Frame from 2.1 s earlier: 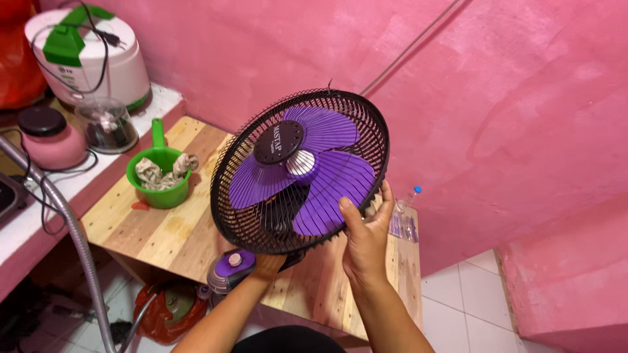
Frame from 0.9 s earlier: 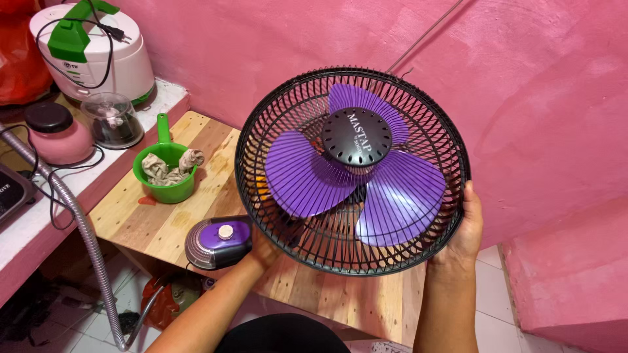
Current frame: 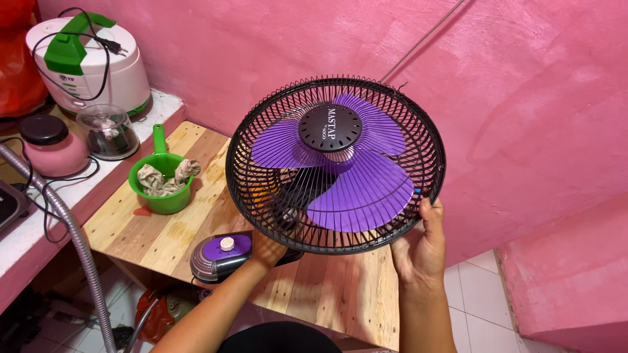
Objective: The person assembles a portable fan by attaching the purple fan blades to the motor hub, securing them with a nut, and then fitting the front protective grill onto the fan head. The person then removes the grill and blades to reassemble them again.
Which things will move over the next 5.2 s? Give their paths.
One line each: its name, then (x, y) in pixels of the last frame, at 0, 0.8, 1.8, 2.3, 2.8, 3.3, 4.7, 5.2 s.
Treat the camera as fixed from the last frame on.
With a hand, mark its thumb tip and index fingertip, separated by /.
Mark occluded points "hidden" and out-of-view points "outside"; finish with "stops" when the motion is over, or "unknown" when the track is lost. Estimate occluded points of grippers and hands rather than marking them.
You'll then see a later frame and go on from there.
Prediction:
black fan with purple blades: (330, 173) (320, 188) (316, 201) (318, 200) (317, 207) stops
left hand: (298, 226)/(291, 214) (281, 227)/(294, 218) (294, 239)/(287, 234) (293, 240)/(286, 226) (246, 129)/(249, 129) (304, 123)/(308, 140) (305, 126)/(305, 139) (310, 128)/(307, 136)
right hand: (427, 200)/(422, 193) (420, 197)/(405, 187) (396, 205)/(381, 199) (397, 207)/(381, 201) (397, 210)/(380, 202) (396, 208)/(382, 203) (340, 126)/(353, 131) (341, 128)/(354, 131)

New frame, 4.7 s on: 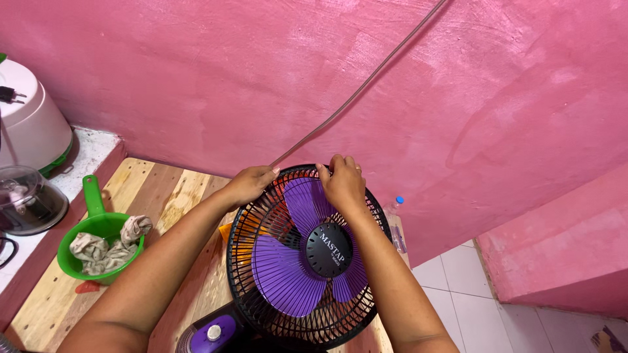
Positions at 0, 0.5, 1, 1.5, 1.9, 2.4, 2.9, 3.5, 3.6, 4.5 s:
left hand: (278, 170)/(279, 180) (283, 170)/(281, 174) (314, 166)/(312, 173) (317, 167)/(313, 173) (315, 168)/(311, 173) (312, 167)/(310, 170) (313, 168)/(310, 171) (318, 167)/(308, 172) (318, 167)/(309, 171) (331, 174)/(322, 182)
right hand: (318, 165)/(333, 168) (318, 167)/(333, 166) (320, 176)/(330, 177) (343, 172)/(345, 178) (352, 170)/(362, 180) (347, 183)/(358, 187) (327, 183)/(336, 183) (322, 174)/(334, 185) stops

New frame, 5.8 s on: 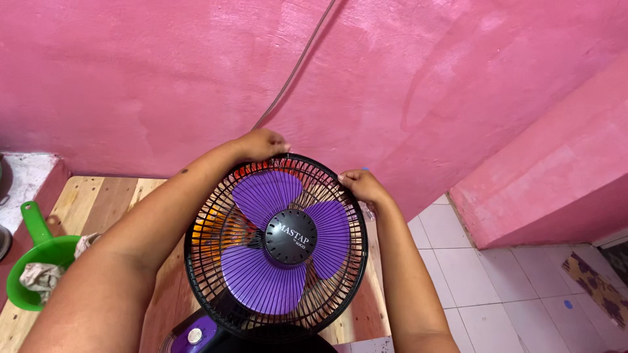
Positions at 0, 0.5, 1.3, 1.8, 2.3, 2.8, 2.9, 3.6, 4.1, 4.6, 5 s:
left hand: (290, 147)/(281, 153) (341, 184)/(335, 178) (337, 184)/(334, 176) (334, 181)/(330, 175) (342, 183)/(341, 179) (344, 184)/(341, 187) (344, 183)/(341, 186) (338, 184)/(334, 183) (348, 197)/(348, 197) (363, 250)/(358, 240) (358, 243)/(357, 235)
right hand: (339, 178)/(335, 183) (342, 176)/(337, 184) (342, 177)/(337, 183) (342, 177)/(337, 177) (340, 180)/(334, 182) (341, 181)/(336, 185) (341, 181)/(337, 186) (340, 187)/(338, 197) (363, 222)/(357, 220) (364, 234)/(359, 221) (366, 234)/(360, 227)

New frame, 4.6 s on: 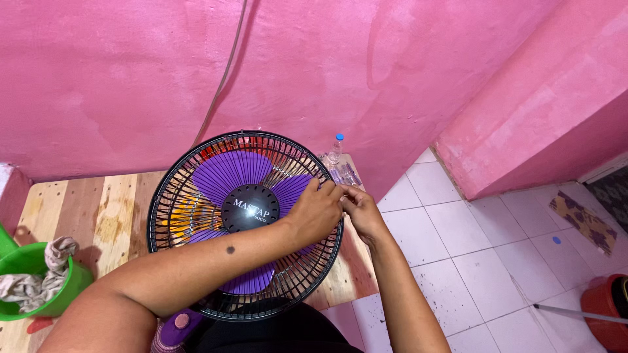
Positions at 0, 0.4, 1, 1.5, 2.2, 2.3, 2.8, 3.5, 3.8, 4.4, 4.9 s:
left hand: (336, 217)/(331, 207) (331, 210)/(329, 203) (332, 228)/(330, 225) (338, 230)/(343, 223) (342, 233)/(344, 225) (342, 233)/(343, 222) (335, 235)/(333, 229) (331, 233)/(331, 228) (335, 245)/(331, 227) (331, 233)/(329, 228) (333, 238)/(333, 230)
right hand: (340, 200)/(334, 188) (341, 200)/(335, 194) (342, 204)/(338, 195) (339, 219)/(338, 198) (334, 227)/(337, 203) (334, 229)/(335, 205) (332, 233)/(337, 205) (338, 235)/(338, 207) (339, 237)/(335, 216) (340, 238)/(336, 217) (334, 249)/(340, 216)

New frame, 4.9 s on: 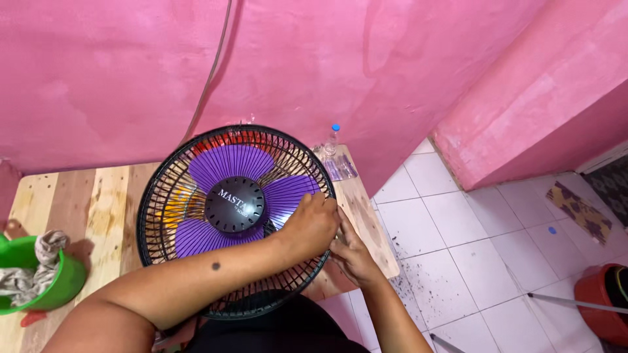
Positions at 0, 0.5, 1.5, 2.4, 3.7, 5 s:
left hand: (328, 231)/(329, 222) (328, 227)/(328, 222) (326, 229)/(326, 223) (328, 235)/(326, 231) (315, 161)/(312, 155) (310, 166)/(310, 161)
right hand: (329, 241)/(337, 207) (340, 226)/(338, 205) (336, 233)/(330, 204) (347, 215)/(338, 197) (325, 168)/(314, 165) (324, 167)/(314, 164)

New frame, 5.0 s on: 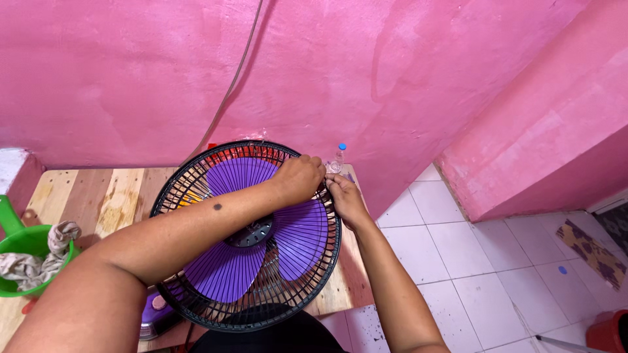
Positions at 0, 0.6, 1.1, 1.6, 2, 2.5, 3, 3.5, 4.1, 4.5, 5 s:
left hand: (316, 179)/(315, 175) (318, 189)/(320, 184) (338, 192)/(342, 184) (333, 192)/(338, 182) (335, 188)/(334, 186) (330, 181)/(333, 174) (305, 168)/(306, 169) (308, 172)/(308, 165) (306, 176)/(309, 175) stops

